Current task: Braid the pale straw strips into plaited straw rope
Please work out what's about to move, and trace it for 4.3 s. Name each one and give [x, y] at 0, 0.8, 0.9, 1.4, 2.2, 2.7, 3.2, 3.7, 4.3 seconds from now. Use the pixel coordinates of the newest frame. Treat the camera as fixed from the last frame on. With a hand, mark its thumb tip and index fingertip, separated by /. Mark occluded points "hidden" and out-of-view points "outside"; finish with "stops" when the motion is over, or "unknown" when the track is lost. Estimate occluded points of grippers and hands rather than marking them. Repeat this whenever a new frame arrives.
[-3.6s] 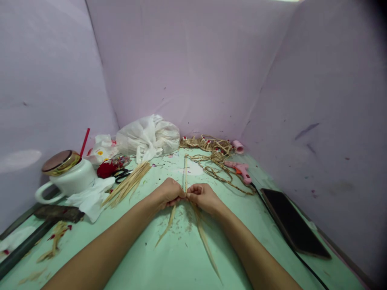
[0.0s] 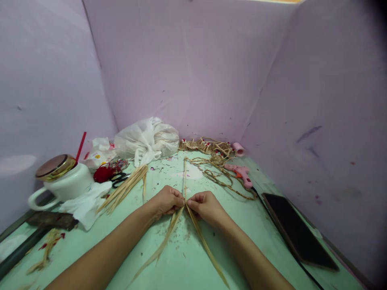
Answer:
pale straw strip: [204, 240] [213, 237] [211, 239] hidden hidden hidden hidden hidden hidden
left hand: [185, 203]/[183, 205] [185, 205]/[182, 207] [185, 206]/[181, 208] [188, 219]/[189, 221] [186, 204]/[184, 206] [187, 204]/[186, 206] [188, 205]/[185, 207] [184, 208]/[184, 211] [185, 204]/[181, 205]
right hand: [188, 203]/[188, 210] [187, 202]/[190, 208] [187, 202]/[190, 207] [186, 204]/[188, 206] [188, 202]/[191, 208] [192, 204]/[192, 209] [191, 205]/[196, 209] [190, 212]/[189, 213] [194, 207]/[189, 202]

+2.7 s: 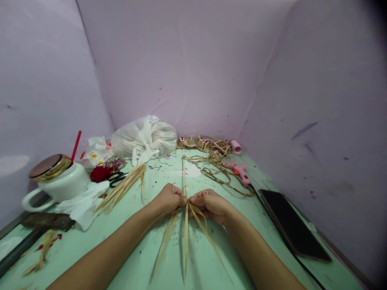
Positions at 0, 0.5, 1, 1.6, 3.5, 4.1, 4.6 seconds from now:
right hand: [191, 202]/[190, 207] [190, 203]/[195, 207] [189, 210]/[188, 211] [193, 205]/[188, 201] [184, 204]/[188, 206] [187, 207]/[187, 206] [193, 210]/[192, 213]

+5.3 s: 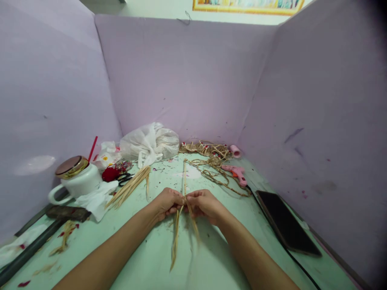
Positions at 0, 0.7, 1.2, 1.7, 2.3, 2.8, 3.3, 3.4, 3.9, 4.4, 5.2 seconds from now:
plaited straw braid: [184, 198] [184, 205] [184, 204] [184, 206] [183, 209] [185, 206] [184, 203] [184, 199] [184, 205] stops
left hand: [184, 203]/[182, 205] [183, 211]/[182, 215] [181, 199]/[181, 204] [185, 209]/[183, 211] [184, 208]/[180, 209] [183, 211]/[180, 211] [185, 214]/[183, 214] [189, 219]/[186, 216] unknown
right hand: [187, 199]/[187, 202] [188, 205]/[190, 205] [186, 206]/[188, 208] [188, 210]/[188, 209] [186, 214]/[187, 218] [185, 206]/[184, 210] [188, 209]/[188, 210] [188, 210]/[188, 210] [185, 208]/[187, 209] [186, 208]/[188, 209] [191, 210]/[190, 209]

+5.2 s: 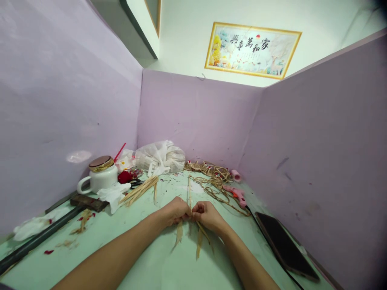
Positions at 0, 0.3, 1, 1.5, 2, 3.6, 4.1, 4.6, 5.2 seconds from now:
pale straw strip: hidden hidden hidden hidden hidden [153, 189] [150, 189] [167, 187] [193, 210]
pale straw strip: hidden hidden hidden hidden hidden hidden hidden [136, 193] [156, 207]
left hand: [190, 216]/[188, 215] [191, 216]/[188, 213] [188, 215]/[186, 213] [187, 219]/[186, 221] [188, 205]/[187, 211] unknown
right hand: [194, 216]/[193, 216] [196, 219]/[195, 223] [190, 213]/[192, 217] [192, 216]/[192, 216] [193, 217]/[192, 216] [156, 200]/[157, 199] [161, 193]/[166, 194] [185, 194]/[186, 196] [195, 207]/[197, 206]

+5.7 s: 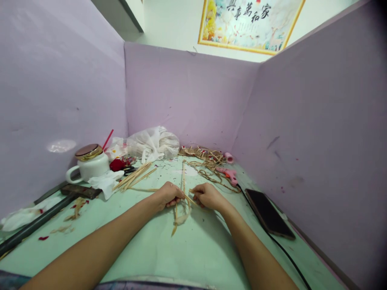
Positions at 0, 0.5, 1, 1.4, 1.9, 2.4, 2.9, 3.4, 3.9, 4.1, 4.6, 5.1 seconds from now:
left hand: [184, 196]/[183, 199] [185, 195]/[183, 199] [185, 195]/[181, 199] [185, 196]/[181, 200] [185, 196]/[182, 200] [185, 199]/[185, 199] [190, 195]/[190, 199] [189, 197]/[186, 201] [188, 203]/[186, 207] [189, 208]/[189, 210] [187, 199]/[190, 200] [188, 200]/[186, 201]
right hand: [196, 197]/[191, 197] [192, 196]/[190, 200] [189, 196]/[189, 201] [189, 190]/[191, 199] [188, 196]/[190, 201] [190, 197]/[192, 203] [187, 193]/[191, 195] [189, 196]/[192, 196] [188, 197]/[191, 195] [189, 200]/[190, 198] [189, 200]/[190, 200] [194, 202]/[192, 203]

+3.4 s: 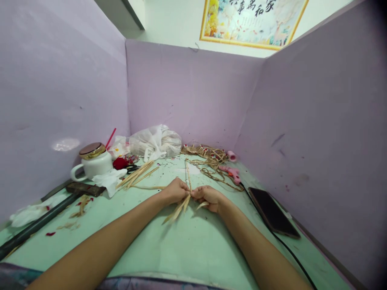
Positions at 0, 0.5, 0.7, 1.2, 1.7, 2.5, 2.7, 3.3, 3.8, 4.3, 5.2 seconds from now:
left hand: [192, 195]/[188, 199] [191, 201]/[189, 205] [192, 207]/[192, 208] [190, 197]/[192, 198] [191, 199]/[189, 199] [189, 196]/[184, 196] [188, 197]/[184, 197] [188, 206]/[188, 209] [184, 192]/[184, 193] [186, 201]/[184, 199] [185, 199]/[181, 197]
right hand: [191, 195]/[194, 195] [191, 196]/[193, 193] [192, 198]/[192, 196] [192, 198]/[193, 198] [197, 200]/[195, 201] [192, 191]/[193, 193] [187, 196]/[190, 198] [191, 199]/[192, 197] [189, 197]/[191, 199] [191, 201]/[190, 201] [191, 195]/[190, 196]

